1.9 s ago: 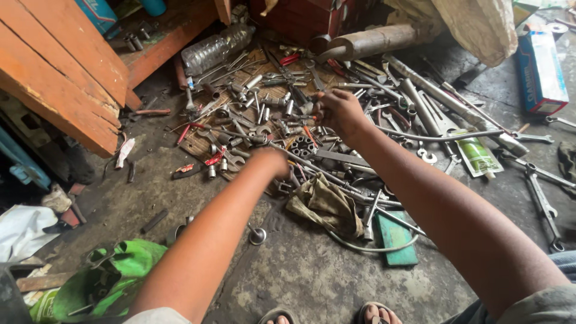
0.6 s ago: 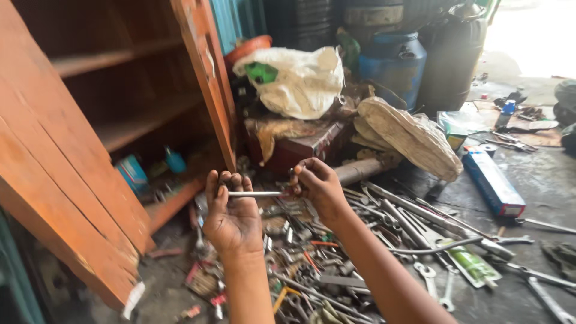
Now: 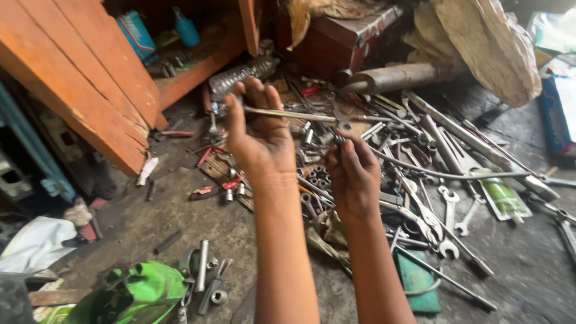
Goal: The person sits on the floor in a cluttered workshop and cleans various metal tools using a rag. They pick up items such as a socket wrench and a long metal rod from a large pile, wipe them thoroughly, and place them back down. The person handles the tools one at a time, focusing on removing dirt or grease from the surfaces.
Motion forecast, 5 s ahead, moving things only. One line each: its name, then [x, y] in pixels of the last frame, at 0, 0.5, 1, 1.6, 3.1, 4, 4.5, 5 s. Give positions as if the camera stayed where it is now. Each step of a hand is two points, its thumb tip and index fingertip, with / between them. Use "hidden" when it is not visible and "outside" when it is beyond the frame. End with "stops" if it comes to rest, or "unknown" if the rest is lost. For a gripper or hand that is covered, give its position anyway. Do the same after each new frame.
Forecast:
metal rod with disc head (engine valve): [286, 114] [279, 136] [287, 137] [286, 140] stops
small metal socket: [340, 140] [342, 147] [339, 150] [337, 151] [334, 149] [338, 149] [330, 149] [331, 150]
left hand: [229, 99]/[237, 88] [215, 122]/[233, 105] [223, 124]/[241, 107] [227, 125]/[242, 110] [232, 125]/[241, 110] [223, 126]/[237, 113] [222, 125]/[236, 113] [229, 126]/[239, 115]
right hand: [347, 145]/[341, 134] [350, 150]/[343, 138] [344, 154]/[338, 143] [343, 154]/[337, 143] [338, 155]/[338, 145] [326, 159]/[328, 147] [332, 160]/[328, 143] [331, 157]/[330, 145]

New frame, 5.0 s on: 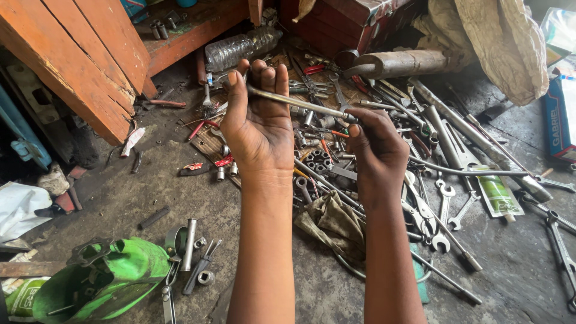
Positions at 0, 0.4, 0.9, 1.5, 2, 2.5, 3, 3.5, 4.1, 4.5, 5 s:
metal rod with disc head (engine valve): [297, 103] [299, 103] [299, 106] [305, 105] [317, 106] [319, 118] [329, 127] [306, 130] [292, 134] [292, 131] [338, 130]
left hand: [231, 75]/[244, 63] [237, 77]/[248, 65] [241, 77]/[252, 67] [251, 77]/[262, 69] [271, 74]/[276, 65] [289, 69]/[289, 62] [309, 68]/[305, 62] [283, 91]/[284, 98] [245, 94]/[261, 105] [236, 98]/[256, 109] [302, 71]/[301, 69]
right hand: [350, 127]/[350, 113] [354, 122]/[345, 124] [347, 125]/[348, 119] [358, 120]/[351, 137] [359, 129]/[357, 130] [355, 139]/[344, 157] [353, 145]/[341, 163] [331, 139]/[322, 144] [321, 144]/[323, 171] [320, 144]/[324, 146] [361, 142]/[343, 160]

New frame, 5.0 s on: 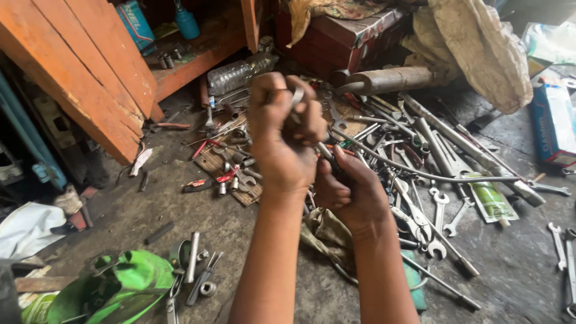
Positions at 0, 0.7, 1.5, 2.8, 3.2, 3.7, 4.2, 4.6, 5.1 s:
metal rod with disc head (engine valve): [317, 141] [297, 142] [289, 135] [306, 138] [316, 136] [302, 141] [298, 144] [291, 155] [292, 148]
left hand: [280, 94]/[280, 92] [260, 101]/[258, 99] [240, 106]/[252, 113] [279, 103]/[289, 69] [288, 97]/[314, 74] [290, 99]/[289, 127] [265, 102]/[274, 124] [266, 104]/[271, 121] [279, 98]/[276, 123]
right hand: [340, 151]/[325, 168] [315, 163]/[316, 169] [344, 138]/[314, 146] [326, 161]/[318, 165] [340, 154]/[331, 170] [332, 152]/[332, 154] [324, 150]/[323, 142] [319, 159]/[320, 165] [316, 154]/[315, 167]

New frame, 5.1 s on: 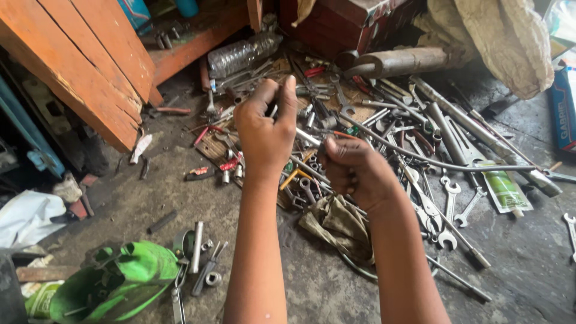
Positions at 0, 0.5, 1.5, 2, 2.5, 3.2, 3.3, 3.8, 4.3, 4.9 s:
metal rod with disc head (engine valve): [302, 134] [284, 138] [323, 151] [315, 149] [317, 153] [321, 159] [315, 164] [297, 162] [316, 163] [298, 147]
left hand: [288, 79]/[285, 107] [272, 100]/[264, 110] [324, 97]/[318, 113] [314, 103]/[307, 118] [304, 111]/[302, 127] [307, 130]/[301, 142] [312, 128]/[305, 140] [279, 141]/[276, 151] [318, 119]/[310, 137] [269, 130]/[267, 141]
right hand: [328, 140]/[327, 154] [306, 150]/[306, 140] [330, 157]/[326, 168] [326, 155]/[323, 170] [326, 152]/[322, 166] [327, 159]/[329, 169] [327, 164]/[330, 177] [317, 166]/[317, 160] [326, 167]/[330, 181] [327, 157]/[331, 139]

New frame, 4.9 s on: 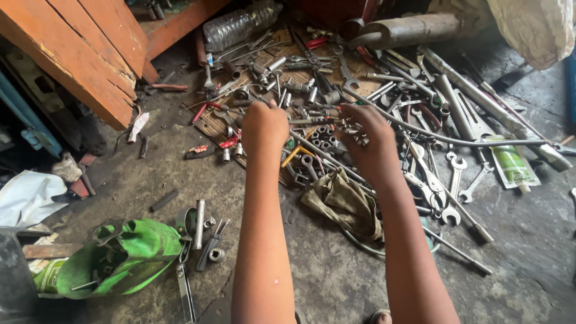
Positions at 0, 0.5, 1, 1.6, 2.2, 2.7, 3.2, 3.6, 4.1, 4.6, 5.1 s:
metal rod with disc head (engine valve): [304, 121] [301, 137] [299, 134] [317, 134] [299, 132] [328, 127] [305, 133] [323, 128] [325, 118] [347, 125] [341, 109]
left hand: [274, 103]/[272, 116] [291, 103]/[292, 123] [275, 95]/[275, 106] [322, 79]/[313, 101] [284, 92]/[291, 111] [340, 81]/[329, 108] [286, 112]/[288, 130] [321, 86]/[324, 105] [303, 83]/[309, 100] [343, 78]/[346, 107] [316, 68]/[324, 98]
right hand: [336, 132]/[341, 112] [317, 140]/[331, 153] [311, 142]/[311, 144] [325, 137]/[325, 156] [315, 139]/[317, 135] [330, 137]/[335, 150] [316, 144]/[318, 138] [333, 132]/[335, 138] [337, 123]/[334, 120] [352, 130]/[353, 142] [431, 92]/[379, 99]

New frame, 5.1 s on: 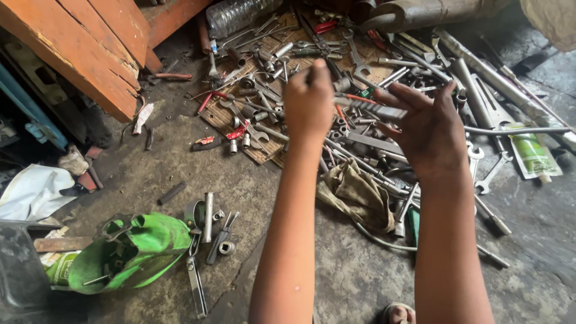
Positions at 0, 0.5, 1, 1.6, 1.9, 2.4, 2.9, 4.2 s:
metal rod with disc head (engine valve): [349, 103] [331, 111] [334, 134] [308, 140] [310, 142] [315, 113] [320, 116] [323, 120]
left hand: [323, 60]/[331, 92] [307, 75]/[319, 97] [339, 76]/[339, 106] [281, 97]/[282, 114] [304, 97]/[298, 107] [310, 79]/[305, 86] [309, 77]/[316, 68] [307, 67]/[317, 84]
right hand: [446, 84]/[389, 92] [341, 119]/[346, 107] [341, 140]/[333, 148] [335, 124]/[323, 126] [316, 147]/[316, 142] [328, 127]/[333, 123] [327, 133]/[326, 142] [340, 128]/[346, 137]

